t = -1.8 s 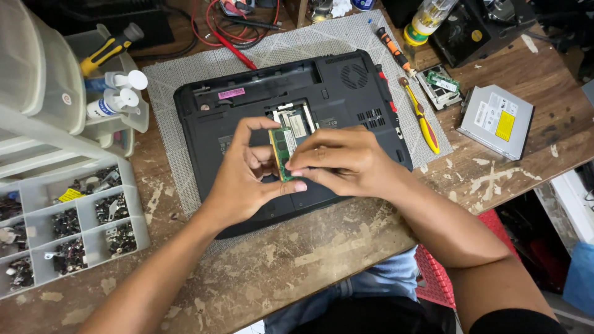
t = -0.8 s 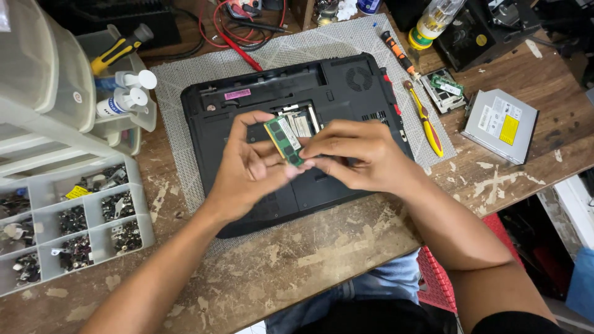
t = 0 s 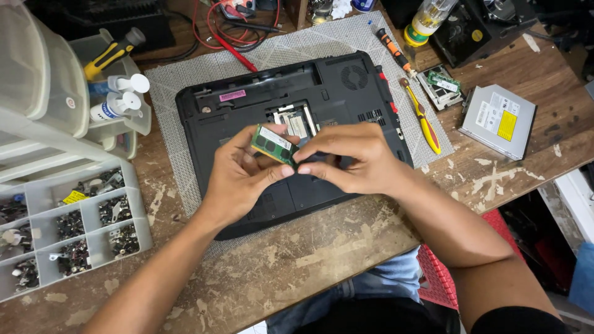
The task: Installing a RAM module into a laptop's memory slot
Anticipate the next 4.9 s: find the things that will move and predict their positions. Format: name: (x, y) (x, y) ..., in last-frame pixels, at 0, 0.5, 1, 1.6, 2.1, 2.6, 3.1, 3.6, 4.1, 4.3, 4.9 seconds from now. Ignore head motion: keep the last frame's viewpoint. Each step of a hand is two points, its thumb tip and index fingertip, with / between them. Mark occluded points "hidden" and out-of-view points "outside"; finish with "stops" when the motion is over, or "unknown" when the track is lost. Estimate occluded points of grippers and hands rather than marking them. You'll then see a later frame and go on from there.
green RAM module: (275, 147) (272, 151) (277, 152) (273, 153) (278, 154) (274, 148) (289, 163) (292, 174) (279, 154) (277, 161) (281, 163)
left hand: (291, 171)/(286, 130) (292, 169)/(280, 135) (296, 175)/(285, 137) (295, 168)/(283, 139) (293, 170)/(283, 140) (293, 165)/(283, 133) (303, 184)/(303, 145) (295, 192)/(311, 151) (289, 159)/(300, 157) (294, 162)/(299, 173) (293, 169)/(292, 153)
right hand: (301, 172)/(297, 158) (301, 165)/(300, 164) (300, 165)/(297, 165) (298, 151)/(294, 153) (299, 151)/(291, 157) (298, 152)/(299, 154) (295, 156)/(286, 159) (297, 148)/(287, 154) (305, 140)/(301, 141) (298, 146)/(294, 152) (306, 155)/(300, 155)

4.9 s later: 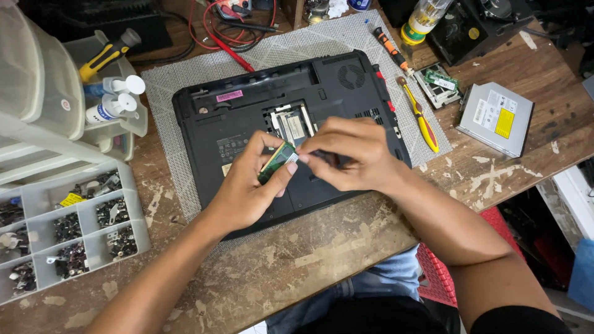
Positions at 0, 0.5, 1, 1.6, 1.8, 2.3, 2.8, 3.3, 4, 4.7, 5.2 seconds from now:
green RAM module: (278, 161) (276, 171) (280, 174) (275, 180) (279, 178) (276, 178) (280, 176) (282, 175) (277, 169) (280, 169) (274, 171)
left hand: (290, 168)/(288, 151) (296, 177)/(305, 160) (293, 185)/(306, 164) (294, 187)/(306, 172) (295, 186)/(301, 173) (294, 189)/(301, 175) (294, 187)/(299, 171) (294, 182)/(303, 159) (286, 177)/(298, 161) (288, 177)/(293, 165) (288, 183)/(293, 172)
right hand: (302, 153)/(297, 154) (296, 168)/(292, 175) (298, 158)/(288, 167) (291, 179)/(282, 184) (293, 168)/(280, 177) (294, 182)/(282, 189) (294, 169)/(284, 174) (298, 162)/(286, 168) (306, 171)/(297, 175) (303, 158)/(299, 165) (289, 166)/(283, 178)

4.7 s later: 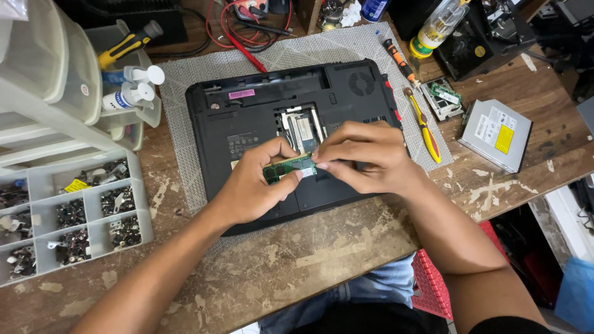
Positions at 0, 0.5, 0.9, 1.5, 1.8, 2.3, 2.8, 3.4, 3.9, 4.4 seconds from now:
green RAM module: (290, 169) (284, 170) (293, 178) (299, 167) (292, 163) (304, 166) (302, 167) (301, 167) (298, 171) (296, 168)
left hand: (297, 177)/(302, 166) (297, 182)/(303, 172) (302, 194)/(303, 194) (297, 178)/(296, 175) (294, 175)/(284, 164) (301, 175)/(307, 152) (300, 173)/(306, 152) (299, 169)/(304, 145) stops
right hand: (317, 158)/(312, 164) (303, 165)/(295, 176) (303, 170)/(291, 177) (313, 152)/(309, 151) (314, 145)/(313, 145) (315, 143)/(309, 145) (312, 147)/(305, 153) (306, 146)/(298, 150) (300, 154)/(291, 162) (305, 157)/(297, 166)

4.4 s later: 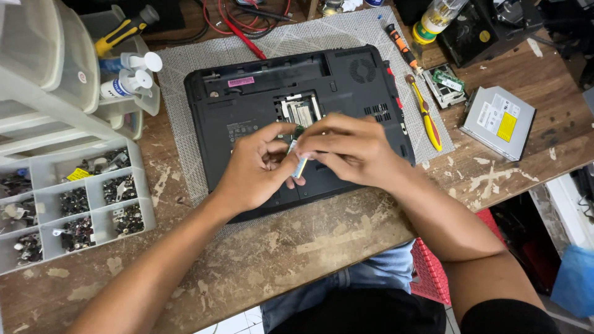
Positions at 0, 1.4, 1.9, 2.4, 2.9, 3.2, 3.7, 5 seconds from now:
green RAM module: (297, 156) (297, 149) (294, 144) (293, 145) (291, 143) (289, 142) (292, 150) (290, 142)
left hand: (297, 159)/(303, 132) (298, 154)/(301, 128) (295, 149)/(297, 127) (296, 148)/(293, 130) (294, 145)/(288, 129) (291, 145)/(286, 131) (290, 156)/(287, 137) (287, 135)/(285, 124)
right hand: (305, 145)/(297, 153) (314, 129)/(306, 131) (318, 125)/(312, 130) (321, 132)/(310, 135) (312, 132)/(297, 136) (317, 129)/(305, 128) (308, 143)/(288, 148) (311, 151)/(297, 159)

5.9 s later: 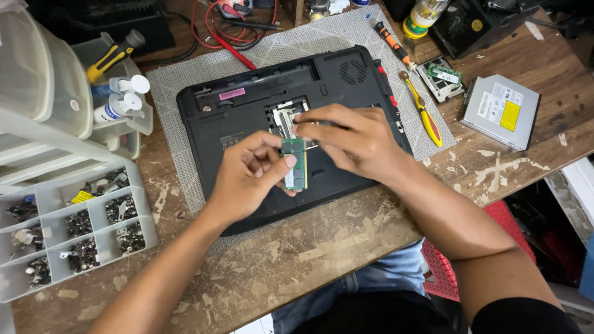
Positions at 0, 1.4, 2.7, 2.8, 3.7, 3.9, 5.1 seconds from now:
left hand: (291, 162)/(289, 149) (289, 161)/(289, 146) (295, 172)/(295, 146) (297, 176)/(299, 148) (289, 164)/(286, 143) (289, 162)/(286, 143) (289, 169)/(291, 147)
right hand: (310, 129)/(296, 136) (306, 142)/(294, 146) (301, 153)/(289, 166) (299, 158)/(286, 168) (308, 134)/(296, 145) (304, 148)/(291, 156) (305, 155)/(290, 167)

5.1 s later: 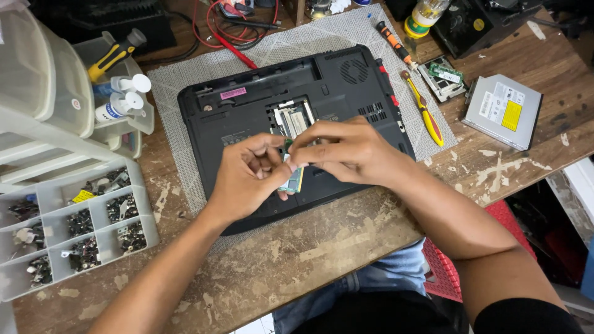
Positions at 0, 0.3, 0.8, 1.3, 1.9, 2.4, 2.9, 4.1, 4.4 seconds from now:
left hand: (290, 168)/(292, 146) (290, 171)/(292, 147) (295, 175)/(297, 150) (292, 180)/(296, 156) (294, 176)/(296, 151) (292, 162)/(290, 142) (290, 160)/(292, 139) stops
right hand: (306, 154)/(291, 166) (307, 154)/(293, 165) (310, 152)/(298, 167) (305, 151)/(290, 163) (310, 138)/(296, 151) (318, 140)/(302, 150) (316, 133)/(305, 138) (313, 139)/(303, 148) (306, 150)/(288, 157)

